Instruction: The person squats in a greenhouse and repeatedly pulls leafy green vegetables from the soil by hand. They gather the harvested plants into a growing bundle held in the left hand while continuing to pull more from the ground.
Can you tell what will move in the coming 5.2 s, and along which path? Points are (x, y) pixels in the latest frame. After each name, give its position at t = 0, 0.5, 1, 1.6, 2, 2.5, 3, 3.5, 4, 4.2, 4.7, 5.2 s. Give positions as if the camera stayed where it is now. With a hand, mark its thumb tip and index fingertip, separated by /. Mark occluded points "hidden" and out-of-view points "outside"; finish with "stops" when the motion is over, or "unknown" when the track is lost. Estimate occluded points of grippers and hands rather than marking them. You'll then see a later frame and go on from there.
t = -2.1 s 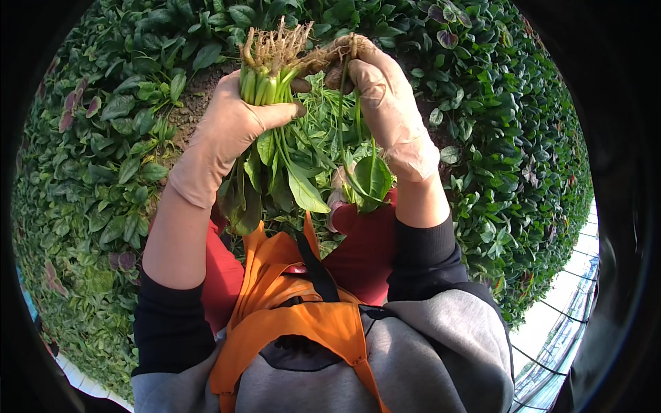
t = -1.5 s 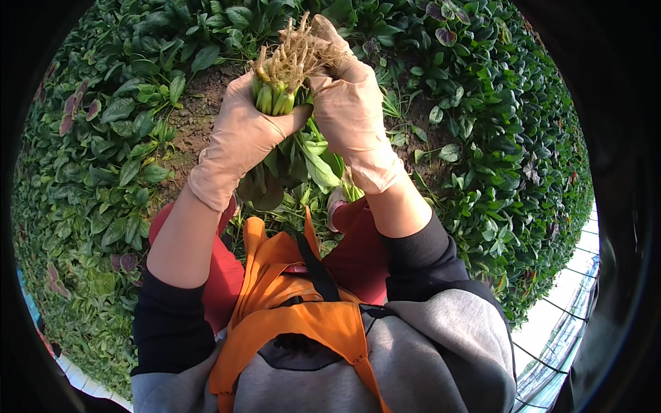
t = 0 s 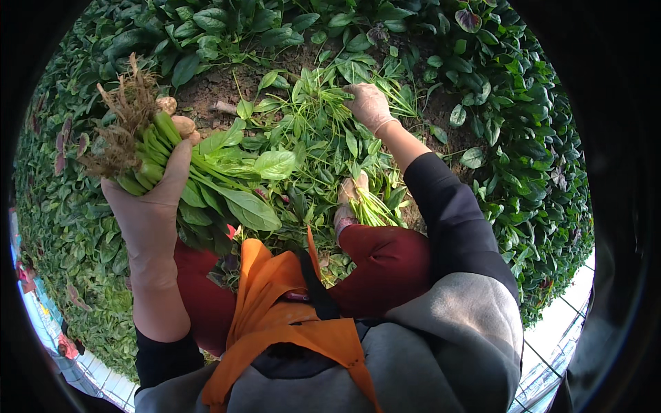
bundle of spinach with roots: (181, 170) (177, 182) (247, 218) (270, 225) (269, 242) (254, 202) (254, 204) (254, 203) (257, 201) (253, 201) (253, 200) (252, 221)
long-stemmed spinach plant: (325, 100) (308, 96) (317, 184) (127, 328) (146, 362) (181, 231) (180, 225) (219, 213) (195, 218) (186, 220) (181, 210) (142, 272)
left hand: (185, 145)/(170, 118) (197, 158)/(179, 130) (279, 208)/(274, 155) (306, 237)/(304, 159) (300, 253)/(307, 195) (292, 210)/(281, 153) (291, 206)/(280, 162) (294, 208)/(290, 167) (290, 206)/(282, 161) (288, 204)/(276, 162) (289, 206)/(273, 154) (291, 228)/(287, 167)
right hand: (344, 105)/(348, 95) (335, 83)/(334, 78) (410, 22)/outside (275, 40)/(254, 30) (311, 35)/outside (309, 59)/(319, 36) (351, 16)/(352, 4) (315, 60)/(337, 54) (323, 43)/(328, 26) (311, 64)/(300, 43) (319, 46)/(327, 34) (302, 51)/(315, 5)

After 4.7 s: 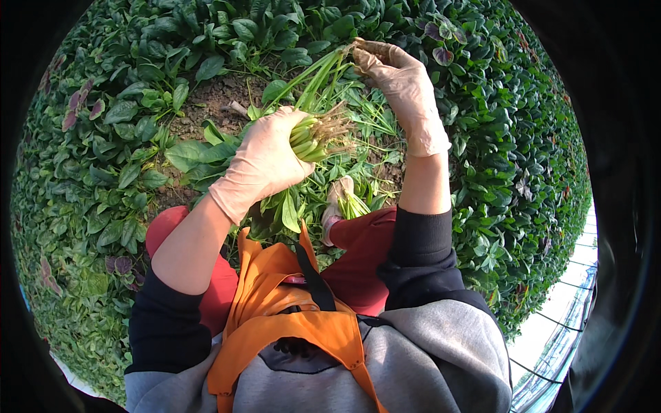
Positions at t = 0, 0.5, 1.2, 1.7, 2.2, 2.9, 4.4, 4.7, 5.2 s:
bundle of spinach with roots: (284, 155) (290, 159) (267, 146) (261, 141) (259, 142) (280, 143) (288, 150) stops
long-stemmed spinach plant: (312, 83) (313, 77) (377, 98) (367, 78) (366, 74) (346, 77) (344, 130) (345, 125) (350, 111)
left hand: (313, 161)/(306, 122) (322, 164)/(323, 123) (297, 122)/(292, 97) (282, 109)/(272, 93) (281, 107)/(270, 86) (310, 135)/(310, 85) (319, 148)/(319, 117) (319, 146)/(319, 115) (318, 139)/(317, 109)
right hand: (355, 55)/(356, 50) (352, 52)/(354, 31) (421, 42)/(406, 28) (432, 58)/(412, 42) (428, 60)/(408, 44) (385, 36)/(363, 32) (330, 60)/(312, 40) (338, 58)/(325, 39) (363, 41)/(340, 39)

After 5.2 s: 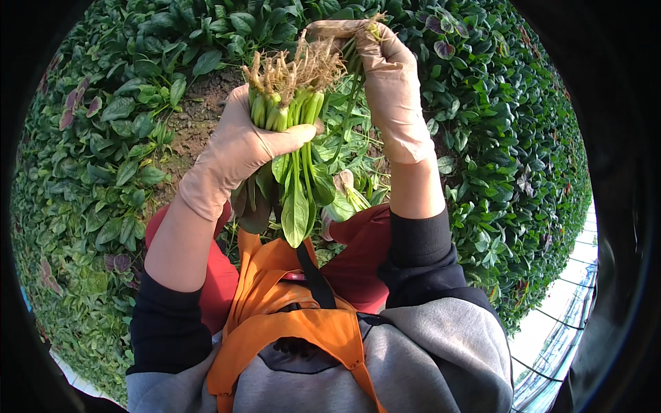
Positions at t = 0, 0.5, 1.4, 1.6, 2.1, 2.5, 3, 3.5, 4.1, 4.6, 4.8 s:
bundle of spinach with roots: (285, 139) (271, 115) (239, 116) (225, 125) (238, 120) (280, 142) (258, 154) (255, 152) (265, 145) (269, 150) (261, 144)
long-stemmed spinach plant: (349, 103) (308, 133) hidden hidden hidden hidden hidden hidden hidden hidden hidden
spinach plant with splayed stems: hidden hidden (379, 110) (379, 110) (370, 103) (353, 75) (291, 72) (292, 61) (309, 61) (318, 70) (309, 58)
left hand: (316, 132)/(315, 102) (291, 82)/(284, 68) (260, 87)/(246, 59) (229, 105)/(214, 77) (234, 109)/(220, 78) (311, 131)/(302, 79) (291, 142)/(289, 103) (292, 142)/(289, 93) (295, 142)/(298, 89) (310, 147)/(315, 90) (293, 136)/(297, 84)
right hand: (362, 31)/(338, 29) (300, 66)/(288, 52) (413, 46)/(394, 39) (399, 122)/(399, 121) (390, 127)/(394, 116) (394, 76)/(384, 61) (340, 68)/(328, 53) (381, 39)/(381, 28) (360, 54)/(362, 52) (380, 69)/(379, 56) (421, 76)/(418, 50)

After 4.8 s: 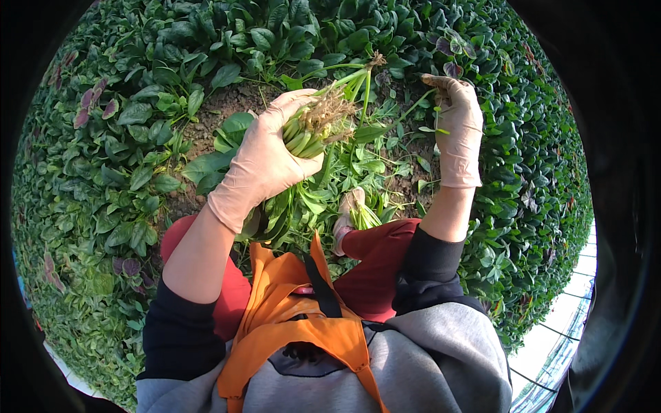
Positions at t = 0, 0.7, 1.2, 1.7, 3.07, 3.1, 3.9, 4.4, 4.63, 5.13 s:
bundle of spinach with roots: (289, 160) (284, 153) (273, 144) (271, 146) (284, 147) (285, 147) (291, 149) stops
spinach plant with splayed stems: (346, 86) (387, 100) (386, 106) (396, 113) (404, 112) (404, 112) (423, 140) (344, 164) (344, 160) (349, 158)
left hand: (320, 154)/(325, 105) (315, 141)/(312, 99) (300, 123)/(294, 91) (301, 125)/(296, 95) (313, 129)/(308, 100) (314, 130)/(309, 101) (322, 133)/(315, 106) (322, 132)/(317, 101) (321, 133)/(316, 102) (325, 133)/(315, 107)
right hand: (435, 100)/(432, 75) (455, 73)/(433, 52) (470, 81)/(450, 60) (467, 73)/(458, 61) (475, 75)/(456, 58) (474, 75)/(456, 58) (451, 75)/(416, 62) (334, 116)/(324, 102) (326, 119)/(320, 108) (329, 113)/(324, 106)

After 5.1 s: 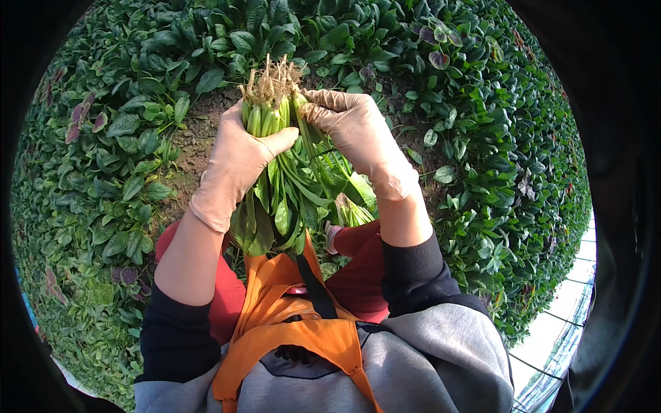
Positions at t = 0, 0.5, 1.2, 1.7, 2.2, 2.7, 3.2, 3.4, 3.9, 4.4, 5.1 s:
bundle of spinach with roots: (268, 150) (270, 148) (271, 148) (270, 141) (218, 113) (186, 106) (192, 109) (136, 140) (87, 279) (75, 331) (103, 170)
spinach plant with splayed stems: (318, 155) (319, 156) (317, 156) (298, 150) hidden hidden hidden hidden hidden hidden hidden
left hand: (298, 131)/(288, 106) (298, 129)/(285, 106) (298, 128)/(287, 104) (295, 118)/(283, 95) (168, 68)/(172, 53) (121, 81)/(134, 72) (171, 64)/(150, 53) (70, 131)/(63, 132) (58, 331)/(47, 309) unknown
right hand: (301, 110)/(297, 104) (300, 102)/(296, 97) (297, 102)/(296, 98) (294, 96)/(290, 87) (471, 72)/(444, 54) (441, 65)/(422, 49) (281, 166)/(280, 127) (337, 282)/(339, 271) (360, 292)/(357, 289) (385, 276)/(384, 268) (249, 127)/(248, 113)

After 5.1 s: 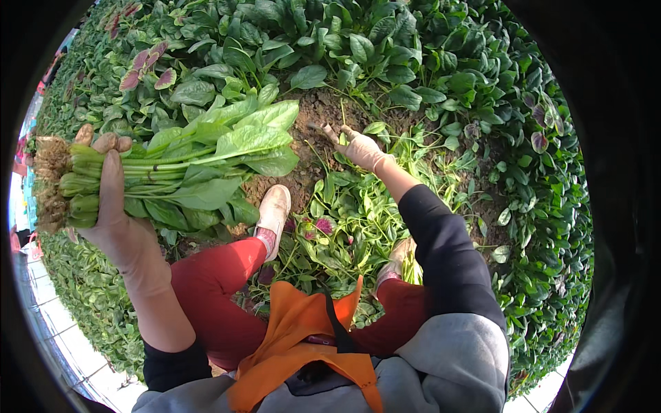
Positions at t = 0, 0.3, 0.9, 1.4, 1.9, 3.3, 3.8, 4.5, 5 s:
bundle of spinach with roots: (160, 176) (234, 175) (260, 202) (235, 185) (231, 176) (246, 224) (210, 175) (109, 177) (118, 174)
small harvesting knife: (327, 131) (327, 131) (290, 119) (288, 127) hidden (230, 118) (243, 117) (253, 116) (250, 153)
large broad-leaved spinach plant: (353, 74) (353, 74) (353, 74) (353, 74) (353, 74) (320, 95) (419, 149) (371, 158) (371, 158)
left hand: (118, 156)/(100, 131) (247, 179)/(224, 131) (324, 226)/(319, 163) (283, 201)/(283, 149) (277, 186)/(277, 137) (294, 240)/(295, 209) (229, 158)/(216, 126) (89, 159)/(78, 156) (103, 159)/(97, 150)
right hand: (337, 143)/(339, 127) (324, 148)/(333, 126) (290, 121)/(294, 127) (282, 126)/(284, 131) (260, 123)/(263, 126) (311, 84)/(313, 81) (441, 160)/(431, 153) (241, 129)/(255, 114) (244, 155)/(254, 151)

